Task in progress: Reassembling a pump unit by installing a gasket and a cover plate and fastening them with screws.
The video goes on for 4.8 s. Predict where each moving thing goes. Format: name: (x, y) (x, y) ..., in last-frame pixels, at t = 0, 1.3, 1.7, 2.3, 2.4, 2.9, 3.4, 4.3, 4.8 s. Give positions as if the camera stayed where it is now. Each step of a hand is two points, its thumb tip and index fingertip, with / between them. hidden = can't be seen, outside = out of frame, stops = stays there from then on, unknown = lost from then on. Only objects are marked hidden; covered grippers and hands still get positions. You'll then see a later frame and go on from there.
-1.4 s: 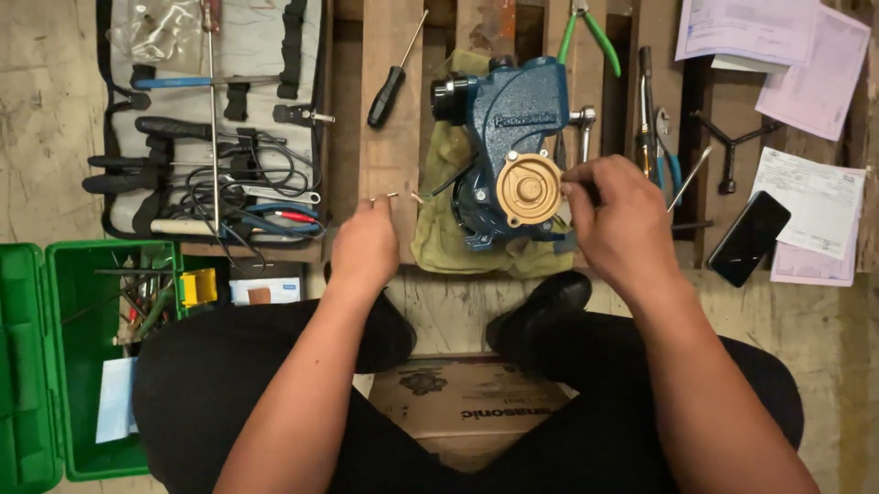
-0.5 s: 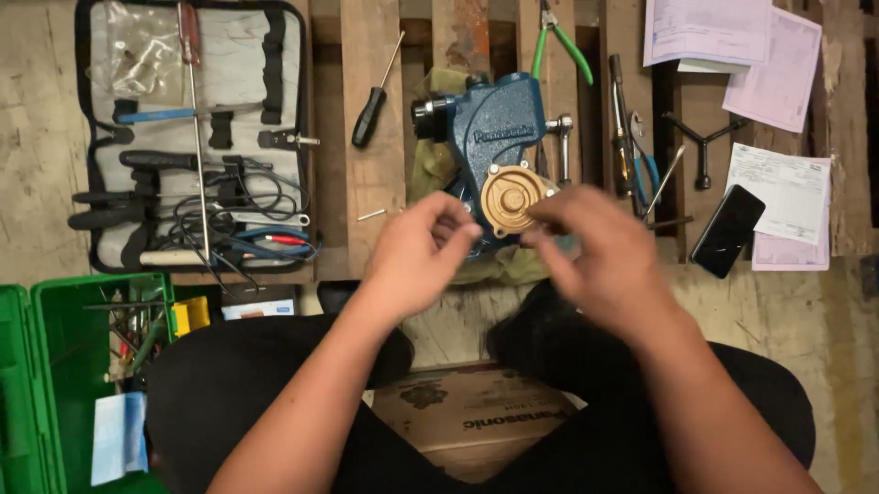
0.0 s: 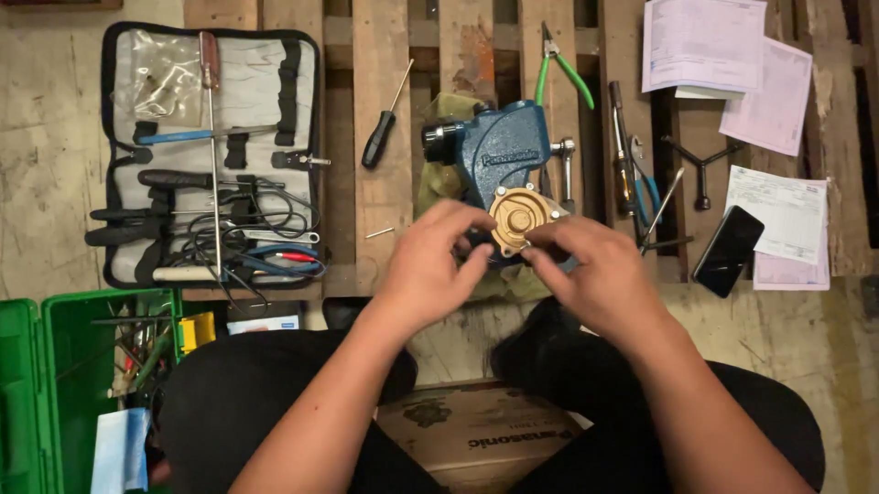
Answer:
small silver hex screw: (525, 246) (502, 247) hidden hidden hidden hidden hidden (504, 251) (504, 251)
left hand: (487, 251)/(495, 228) (493, 267)/(498, 232) (491, 265)/(499, 232) (490, 267)/(501, 232) (490, 267)/(501, 234) (490, 269)/(501, 236) (490, 269)/(501, 238) (514, 260)/(500, 239) (518, 255)/(501, 245)
right hand: (527, 253)/(525, 241) (510, 253)/(505, 248) (508, 256)/(509, 250) (507, 252)/(520, 255) (504, 251)/(520, 255) (494, 247)/(524, 252) (497, 249)/(530, 254) (647, 185)/(653, 219) (665, 195)/(665, 212)

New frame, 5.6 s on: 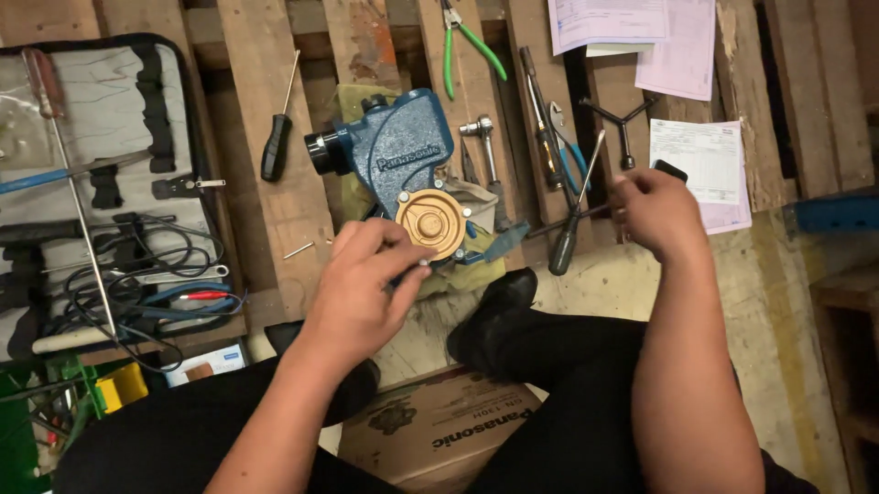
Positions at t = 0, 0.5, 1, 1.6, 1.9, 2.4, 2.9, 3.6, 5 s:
black Y-shaped socket wrench: (622, 121) (622, 121) (631, 123) (645, 82) (573, 129) (487, 165) (481, 180) (484, 189) (424, 167)
left hand: (427, 269)/(427, 265) (437, 269)/(417, 263) (446, 269)/(427, 258) (433, 267)/(440, 257) (434, 277)/(432, 239) (425, 273)/(440, 247) (427, 272)/(438, 243) (407, 238)/(394, 200) (423, 204)/(407, 183)
right hand: (608, 183)/(610, 187) (656, 137)/(656, 136) (630, 145)/(636, 149) (632, 135)/(614, 127) (553, 174)/(540, 148) (494, 208)/(503, 201) (487, 218)/(484, 210) (495, 197)/(502, 168) (449, 166)/(411, 146)

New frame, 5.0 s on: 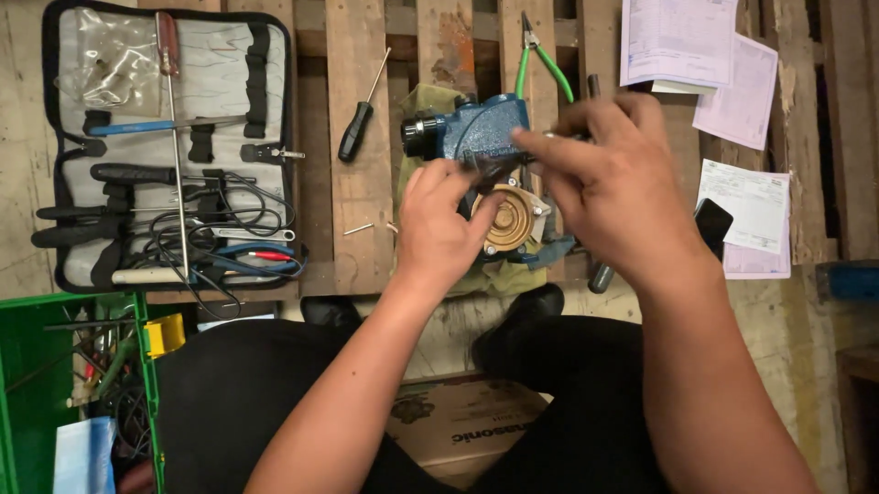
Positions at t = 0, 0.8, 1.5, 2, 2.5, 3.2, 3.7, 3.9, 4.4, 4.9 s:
black Y-shaped socket wrench: (529, 154) (532, 163) (516, 160) (512, 180) (510, 167) (483, 177) (534, 158) (528, 171) (541, 167) (526, 166)
left hand: (502, 194)/(489, 174) (484, 193)/(502, 172) (500, 183)/(509, 170) (507, 191)/(498, 174) (497, 183)/(494, 174) (496, 225)/(486, 184) (494, 197)/(496, 181) (492, 201)/(496, 171) (485, 211)/(476, 165) (477, 209)/(475, 182)
right hand: (545, 158)/(516, 136) (592, 167)/(583, 132) (580, 162)/(566, 117) (518, 220)/(543, 195) (496, 255)/(473, 152) (470, 179)/(505, 206) (591, 165)/(513, 109) (561, 209)/(503, 179) (543, 207)/(510, 198) (507, 180)/(507, 169)

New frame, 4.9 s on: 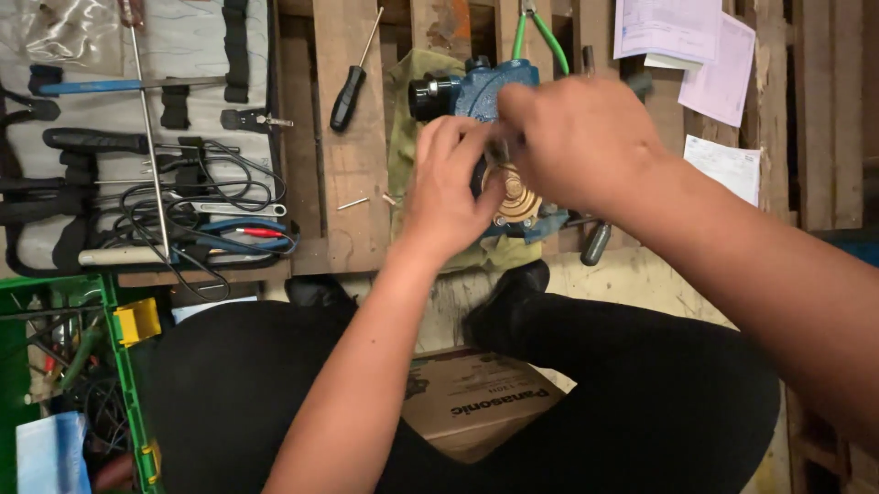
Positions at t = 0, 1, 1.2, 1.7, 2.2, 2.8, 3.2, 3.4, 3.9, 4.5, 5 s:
black Y-shaped socket wrench: (549, 130) (627, 166) (627, 167) (591, 160) (610, 158) (613, 163) (602, 177) (604, 160) (592, 163) (579, 135) (559, 114)
left hand: (496, 176)/(496, 147) (494, 173)/(504, 136) (494, 174)/(504, 137) (563, 199)/(560, 165) (564, 184)/(568, 169) (559, 196)/(559, 176) (558, 177)/(550, 182) (560, 189)/(548, 172) (560, 182)/(552, 178) (540, 214)/(466, 118) (536, 229)/(484, 136)
right hand: (529, 145)/(528, 134) (597, 185)/(591, 176) (612, 203)/(570, 181) (579, 189)/(583, 164) (609, 155)/(641, 180) (580, 157)/(607, 164) (558, 175)/(585, 180) (565, 150)/(587, 166) (573, 162)/(588, 164) (552, 156)/(529, 137) (517, 146)/(519, 150)

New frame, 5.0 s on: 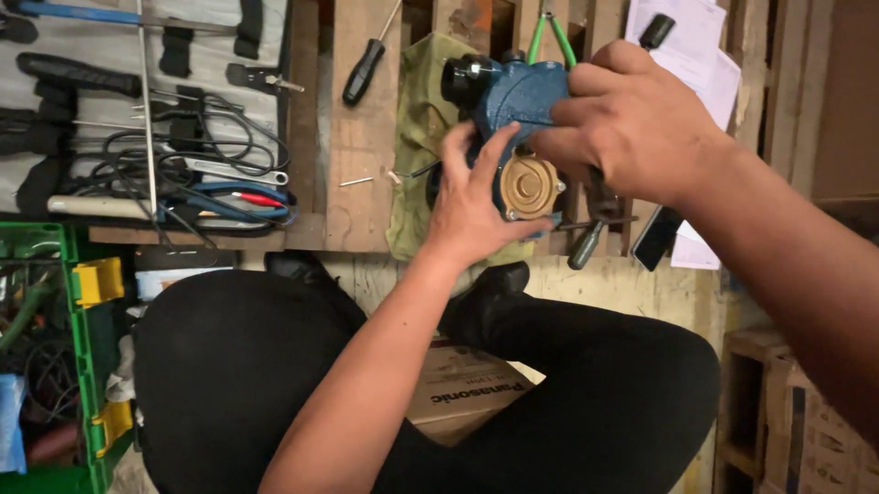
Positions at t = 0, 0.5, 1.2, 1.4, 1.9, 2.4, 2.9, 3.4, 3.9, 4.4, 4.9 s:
black Y-shaped socket wrench: (597, 117) (587, 131) (583, 115) (584, 113) (601, 221) (583, 199) (602, 210) (594, 215) (573, 209) (577, 208) (580, 209)
blue pump with brass cover: (523, 137) (512, 139) (514, 135) (516, 134) (521, 138) (520, 142) (525, 156) stops
left hand: (550, 226)/(515, 129) (549, 225)/(517, 132) (548, 219)/(517, 129) (549, 222)/(520, 129) (546, 222)/(527, 131) (563, 236)/(538, 160) (546, 217)/(556, 197) (524, 220)/(560, 221) (548, 218)/(562, 196) (543, 229)/(554, 207) (540, 226)/(544, 221)
right hand: (551, 142)/(552, 147) (534, 137)/(541, 138) (549, 82)/(564, 117) (539, 89)/(567, 115) (545, 224)/(556, 215) (550, 213)/(577, 196) (622, 188)/(627, 133) (582, 228)/(599, 215) (604, 226)/(582, 172) (568, 198)/(609, 220) (566, 233)/(524, 198)

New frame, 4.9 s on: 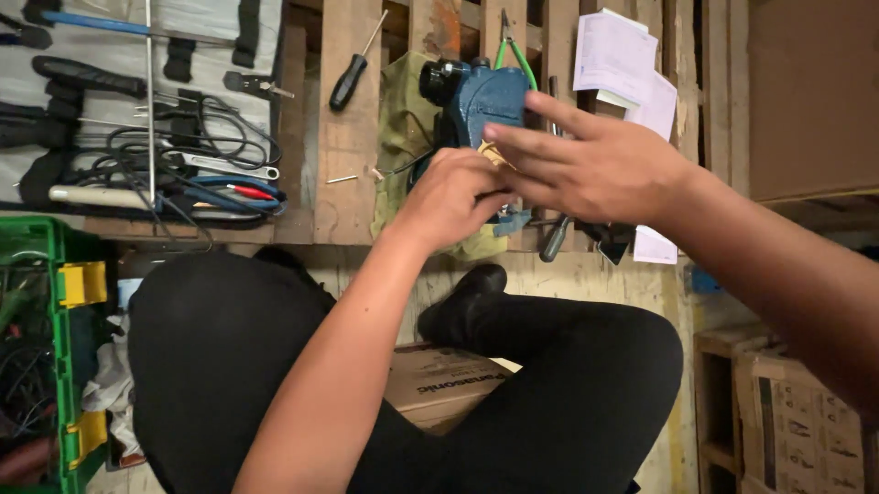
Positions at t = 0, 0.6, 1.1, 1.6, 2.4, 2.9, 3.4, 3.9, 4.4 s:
black Y-shaped socket wrench: (543, 178) (554, 190) (553, 189) (557, 191) (538, 172) (593, 177) (571, 209) (566, 200) (566, 196)
blue pump with brass cover: (489, 132) (492, 130) (491, 135) (498, 142) (501, 127) (506, 129) (508, 130) (506, 133) (502, 135)
left hand: (510, 199)/(513, 195) (494, 213)/(457, 151) (494, 214)/(461, 159) (493, 223)/(465, 158) (498, 181)/(493, 123) (518, 217)/(500, 125) (500, 224)/(499, 126) (500, 218)/(498, 134) (502, 218)/(464, 126)
right hand: (532, 199)/(494, 167) (521, 187)/(556, 194) (517, 181)/(540, 184) (535, 164)/(536, 172) (500, 158)/(525, 169) (564, 186)/(566, 178) (530, 218)/(554, 218) (539, 188)/(556, 207) (535, 207)/(549, 202)

